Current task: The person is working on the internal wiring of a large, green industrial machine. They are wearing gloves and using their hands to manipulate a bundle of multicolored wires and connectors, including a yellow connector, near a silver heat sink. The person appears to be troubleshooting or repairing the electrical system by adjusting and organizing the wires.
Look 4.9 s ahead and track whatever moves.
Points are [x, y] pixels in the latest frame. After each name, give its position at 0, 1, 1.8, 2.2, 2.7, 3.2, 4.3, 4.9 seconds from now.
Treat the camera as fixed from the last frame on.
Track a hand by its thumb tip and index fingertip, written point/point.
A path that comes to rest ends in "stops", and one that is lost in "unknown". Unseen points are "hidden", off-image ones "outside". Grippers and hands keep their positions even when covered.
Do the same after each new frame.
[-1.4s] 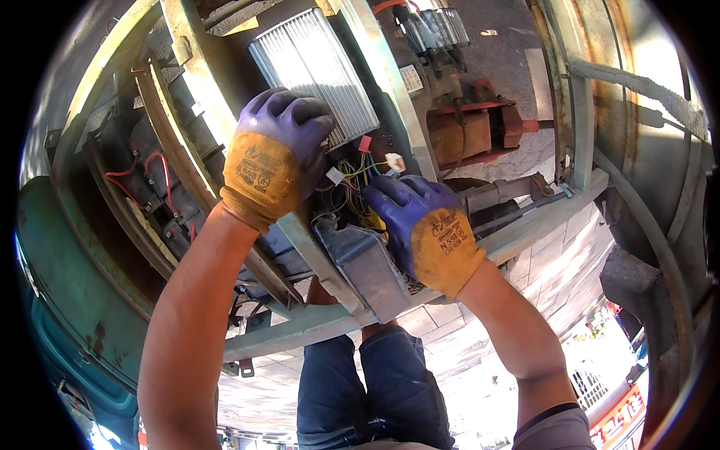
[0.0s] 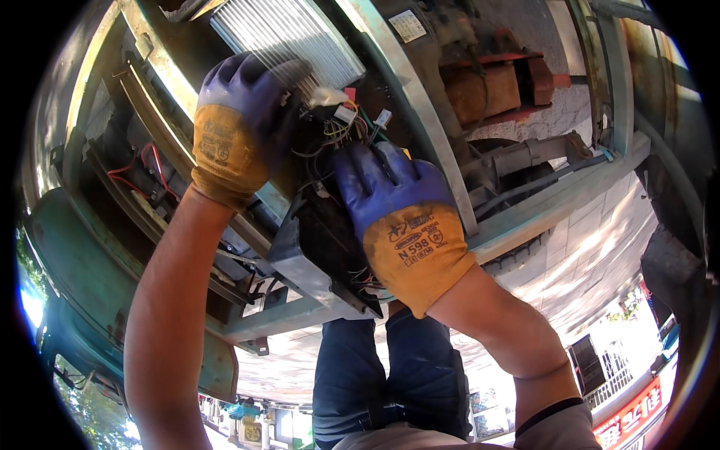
bundle of multicolored wires with connectors: [341, 133] [329, 148] [345, 146] [341, 148] [340, 140] [340, 145] [342, 153] [352, 138]
yellow connector block: hidden hidden [377, 176] [387, 176] [360, 179] [376, 178] [394, 171] [384, 177]
left hand: [290, 98]/[300, 63] [307, 111]/[315, 49] [286, 114]/[325, 59] [291, 115]/[326, 61] [283, 114]/[315, 67] [297, 118]/[314, 71] [305, 96]/[324, 55] [296, 87]/[323, 46]
right hand: [359, 202]/[346, 158] [365, 149]/[327, 86] [398, 203]/[395, 143] [378, 187]/[407, 128] [343, 240]/[358, 185] [376, 205]/[408, 141] [384, 164]/[373, 109] [374, 109]/[386, 71]

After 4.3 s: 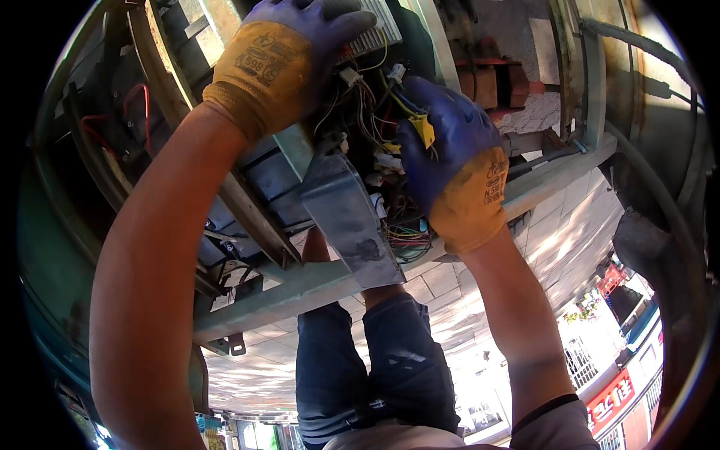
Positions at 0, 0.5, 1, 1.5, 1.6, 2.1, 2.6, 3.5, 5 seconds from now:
bundle of multicolored wires with connectors: [369, 109] [372, 101] [374, 103] [371, 99] [371, 101] [349, 96] [357, 102] [368, 99] [361, 92]
left hand: [339, 51]/[371, 16] [326, 43]/[368, 10] [321, 47]/[361, 11] [306, 25]/outside [292, 18]/outside [298, 20]/outside [303, 28]/outside [295, 32]/outside [324, 74]/[366, 40]
right hand: [407, 125]/[413, 69] [398, 77]/[409, 47] [423, 90]/[425, 72] [418, 100]/[425, 77] [415, 104]/[425, 73] [361, 108]/[394, 24] [361, 118]/[394, 47] [386, 81]/[385, 99] [377, 76]/[374, 94]

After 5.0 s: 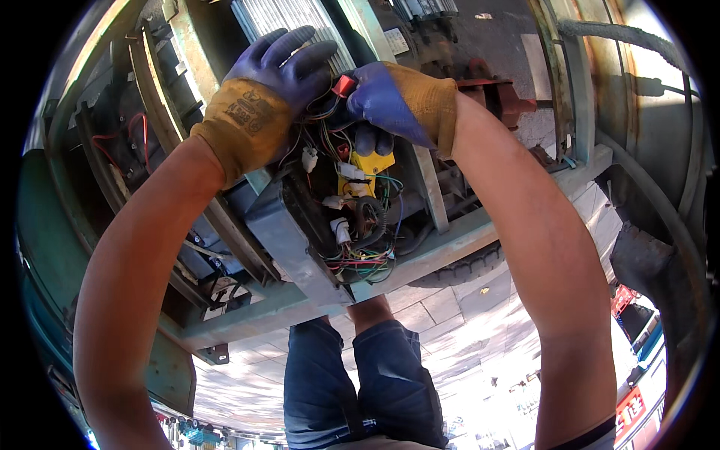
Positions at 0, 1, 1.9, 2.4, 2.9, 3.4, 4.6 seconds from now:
bundle of multicolored wires with connectors: [326, 121] [322, 120] [324, 122] [315, 128] [328, 124] [336, 124] [340, 130]
left hand: [294, 106]/[329, 71] [295, 100]/[320, 75] [296, 129]/[304, 108] [291, 126]/[309, 100] [297, 123]/[294, 107] [281, 120]/[288, 107] [302, 112]/[326, 62]
right hand: [339, 105]/[341, 122] [362, 136]/[342, 86] [352, 123]/[344, 91] [351, 154]/[332, 135] [364, 160]/[345, 136] [369, 157]/[366, 113] [378, 149]/[373, 105]

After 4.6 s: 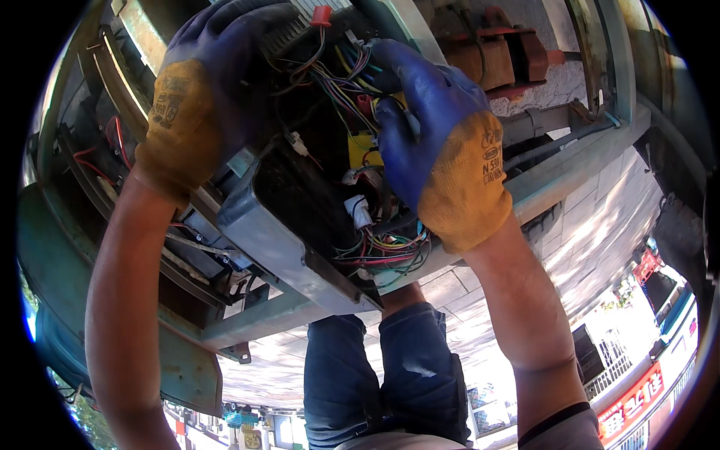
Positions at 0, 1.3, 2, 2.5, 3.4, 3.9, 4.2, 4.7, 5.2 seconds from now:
bundle of multicolored wires with connectors: [340, 84] [332, 82] [317, 92] [313, 91] [335, 81] [335, 80] [329, 79] [333, 75] [327, 75]
yellow connector block: hidden [388, 115] [362, 126] [339, 132] [388, 112] [388, 112] [380, 111] [404, 90] [400, 97]
left hand: [287, 70]/[307, 1] outside [206, 7]/outside [200, 13]/outside outside outside outside outside outside
right hand: [394, 105]/[380, 47] [394, 112]/[393, 55] [397, 158]/[399, 121] [317, 227]/[338, 161] [421, 199]/[469, 124] [442, 81]/[474, 13] [385, 132]/[406, 40] [391, 84]/outside [383, 93]/outside

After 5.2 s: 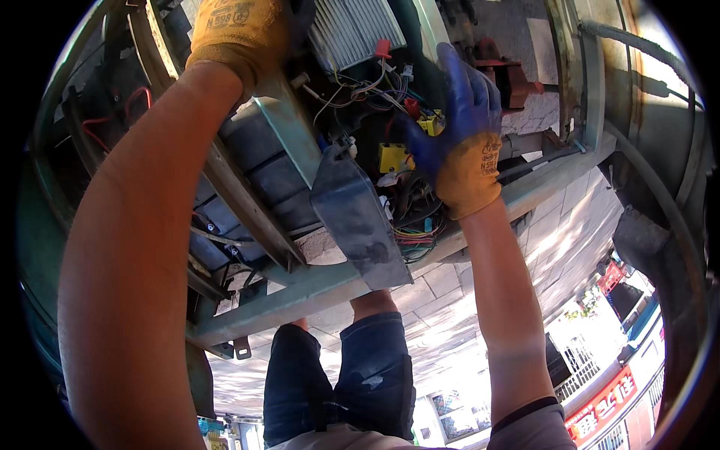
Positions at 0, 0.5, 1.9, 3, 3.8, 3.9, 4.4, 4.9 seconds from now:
bundle of multicolored wires with connectors: [374, 94] [371, 89] [358, 93] [364, 92] [359, 102] [358, 103] [355, 109] [356, 111]
yellow connector block: [431, 123] [425, 136] stops
right hand: [411, 115]/[445, 45] [375, 153]/[367, 118] [385, 155]/[378, 146] [381, 158]/[384, 151] [330, 109]/[337, 91] [329, 117]/[338, 103] [366, 102]/[361, 85] [370, 95]/[360, 81]

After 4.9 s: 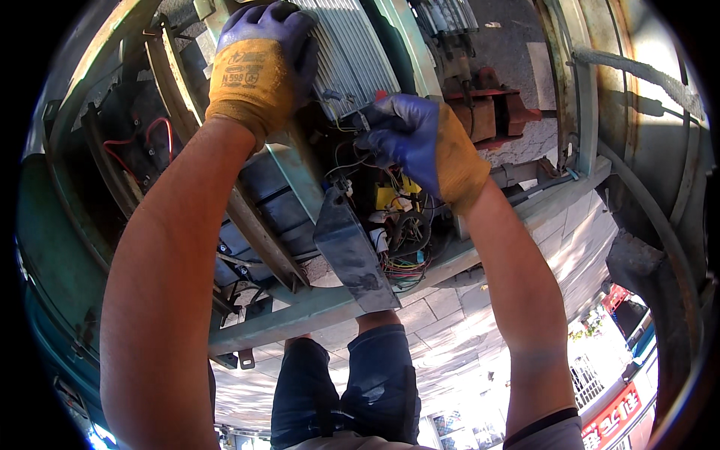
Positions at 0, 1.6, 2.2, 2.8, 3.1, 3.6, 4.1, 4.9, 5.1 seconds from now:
bundle of multicolored wires with connectors: [356, 152] [374, 145] [370, 145] [369, 146] [377, 150] [382, 146] [346, 145] [365, 146] [373, 146]
yellow connector block: [411, 182] [411, 182] [408, 179] [414, 173] [417, 165] [437, 162] [426, 168] [412, 175] [427, 172]
left hand: [309, 39]/[315, 15] [325, 45]/[305, 16] [320, 44]/[304, 17] [319, 45]/[302, 17] [319, 44]/[302, 20] [311, 45]/[299, 20] [319, 51]/[306, 23] stops
right hand: [368, 138]/[360, 124] [419, 114]/[415, 92] [394, 163]/[389, 121] [397, 159]/[391, 112] [371, 215]/[362, 186] [411, 154]/[412, 112] [373, 139]/[373, 82] [390, 166]/[394, 122] [408, 169]/[421, 124]

